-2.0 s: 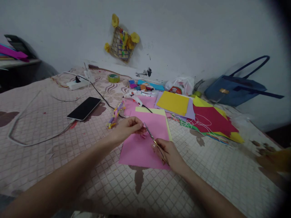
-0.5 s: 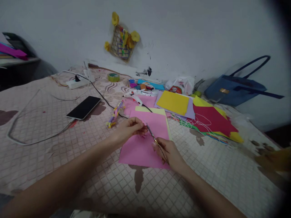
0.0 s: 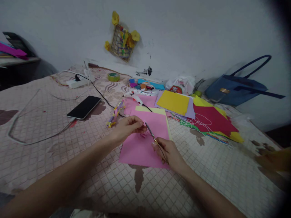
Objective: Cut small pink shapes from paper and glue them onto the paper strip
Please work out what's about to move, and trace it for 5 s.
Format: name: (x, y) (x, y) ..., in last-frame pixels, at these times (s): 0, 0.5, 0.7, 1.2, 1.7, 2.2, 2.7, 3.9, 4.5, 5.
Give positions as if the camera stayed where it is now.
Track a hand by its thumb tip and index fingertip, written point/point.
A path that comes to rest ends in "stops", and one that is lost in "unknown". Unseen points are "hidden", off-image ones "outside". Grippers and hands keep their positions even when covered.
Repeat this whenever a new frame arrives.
gold-handled scissors: (156, 141) (156, 141) (156, 141) (157, 141) (158, 140) (160, 142) (160, 142) (160, 141) (162, 143) (162, 144)
small pink paper piece: (144, 125) (144, 126) (145, 126) (143, 126) (144, 128) (144, 130) (144, 130) (145, 130) (144, 133) (144, 133)
left hand: (144, 123)/(142, 125) (146, 126)/(144, 127) (145, 126)/(143, 127) (145, 126)/(143, 127) (145, 129)/(143, 130) (145, 130)/(143, 131) (146, 130)/(142, 131) stops
right hand: (151, 143)/(155, 152) (152, 143)/(156, 152) (152, 143)/(156, 152) (152, 143)/(158, 152) (156, 143)/(159, 153) (158, 145)/(164, 154) (158, 146)/(164, 154) (158, 145)/(164, 154) (160, 147)/(167, 155) (160, 147)/(168, 155)

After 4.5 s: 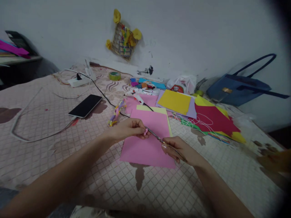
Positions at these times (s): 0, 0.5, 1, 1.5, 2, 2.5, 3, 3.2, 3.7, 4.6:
gold-handled scissors: (163, 142) (163, 143) (164, 142) (164, 144) (165, 145) (165, 145) (166, 145) (166, 145) (166, 146) (162, 133)
small pink paper piece: (145, 131) (146, 132) (146, 132) (145, 135) (145, 135) (145, 136) (145, 135) (145, 136) (145, 136) (153, 134)
left hand: (148, 132)/(145, 132) (148, 131)/(144, 132) (147, 132)/(145, 133) (146, 136)/(146, 136) (146, 137)/(145, 136) (146, 137)/(145, 136) (146, 137)/(144, 136) (146, 137)/(145, 137) (146, 138)/(144, 138) (155, 133)/(152, 136)
right hand: (161, 145)/(168, 154) (161, 146)/(169, 154) (162, 145)/(169, 153) (164, 151)/(173, 156) (164, 151)/(174, 157) (165, 152)/(175, 156) (165, 152)/(175, 157) (165, 152)/(175, 156) (165, 153)/(175, 156) (152, 138)/(154, 138)

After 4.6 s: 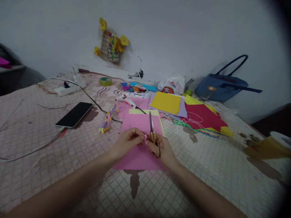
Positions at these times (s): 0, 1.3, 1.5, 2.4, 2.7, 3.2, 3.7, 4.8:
gold-handled scissors: (153, 136) (149, 142) (148, 143) (148, 143) (148, 143) (148, 143) (150, 142) (151, 143)
small pink paper piece: (145, 138) (141, 129) (140, 130) stops
left hand: (146, 137)/(144, 139) (140, 130)/(140, 132) (139, 129)/(138, 131) stops
right hand: (144, 142)/(147, 142) (145, 144)/(147, 151) (143, 145)/(147, 152) (143, 146)/(148, 153) (144, 146)/(147, 153) (144, 146)/(149, 154) (147, 144)/(150, 153) (148, 145)/(154, 154)

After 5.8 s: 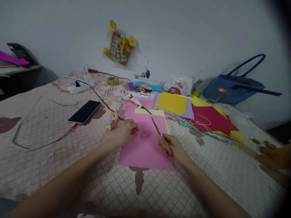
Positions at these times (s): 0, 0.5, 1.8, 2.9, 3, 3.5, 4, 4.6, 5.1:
gold-handled scissors: (161, 135) (161, 135) (156, 142) (154, 142) (154, 142) (158, 138) (160, 135) (161, 135) (157, 140)
small pink paper piece: hidden (140, 131) (147, 129) (146, 128) (146, 127) (147, 131) (151, 142) (152, 139) (147, 132)
left hand: (136, 132)/(138, 133) (138, 132)/(139, 133) (145, 129)/(144, 132) (144, 127)/(143, 131) (144, 128)/(143, 131) (146, 128)/(144, 132) (153, 142)/(150, 144) (152, 139)/(150, 142) (148, 131)/(146, 134)
right hand: (157, 137)/(161, 146) (156, 138)/(160, 145) (152, 142)/(153, 151) (150, 145)/(154, 154) (150, 145)/(154, 154) (154, 140)/(155, 148) (152, 144)/(155, 145) (153, 143)/(156, 144) (155, 140)/(153, 149)

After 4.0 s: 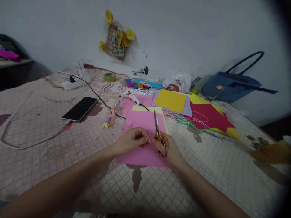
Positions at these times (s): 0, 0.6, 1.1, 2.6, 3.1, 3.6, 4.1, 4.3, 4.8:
gold-handled scissors: (158, 133) (159, 133) (155, 137) (152, 141) stops
small pink paper piece: (149, 139) (150, 136) (145, 129) (143, 125) stops
left hand: (151, 140)/(148, 141) (150, 137)/(148, 139) (146, 129)/(144, 131) (143, 127)/(142, 128) stops
right hand: (150, 141)/(153, 142) (151, 140)/(154, 141) (153, 138)/(151, 146) (149, 143)/(151, 151) (149, 144)/(150, 153) (149, 143)/(151, 152) stops

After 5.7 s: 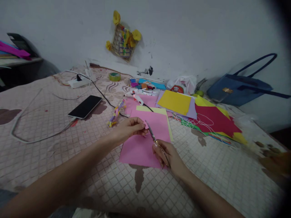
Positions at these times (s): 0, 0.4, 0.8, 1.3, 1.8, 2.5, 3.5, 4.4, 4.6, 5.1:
gold-handled scissors: (156, 142) (158, 139) (162, 133) (160, 135) (163, 132) (162, 132) (163, 132) (182, 120) (173, 125) (163, 130)
small pink paper piece: (146, 125) (147, 127) (150, 132) (154, 140) (153, 139) (154, 140) (154, 139) (170, 124) (161, 131) (155, 136)
left hand: (146, 126)/(144, 128) (147, 126)/(145, 128) (152, 139)/(156, 142) (154, 137)/(157, 136) (153, 138)/(152, 135) (154, 139)/(152, 140) (154, 140)/(151, 141) (145, 128)/(144, 126) (145, 128)/(145, 128) (152, 133)/(151, 132)
right hand: (152, 144)/(156, 155) (155, 140)/(157, 150) (157, 139)/(160, 147) (155, 145)/(157, 147) (157, 139)/(159, 144) (156, 142)/(158, 141) (157, 141)/(158, 140) (174, 126)/(174, 127) (167, 133)/(167, 133) (158, 139)/(160, 138)

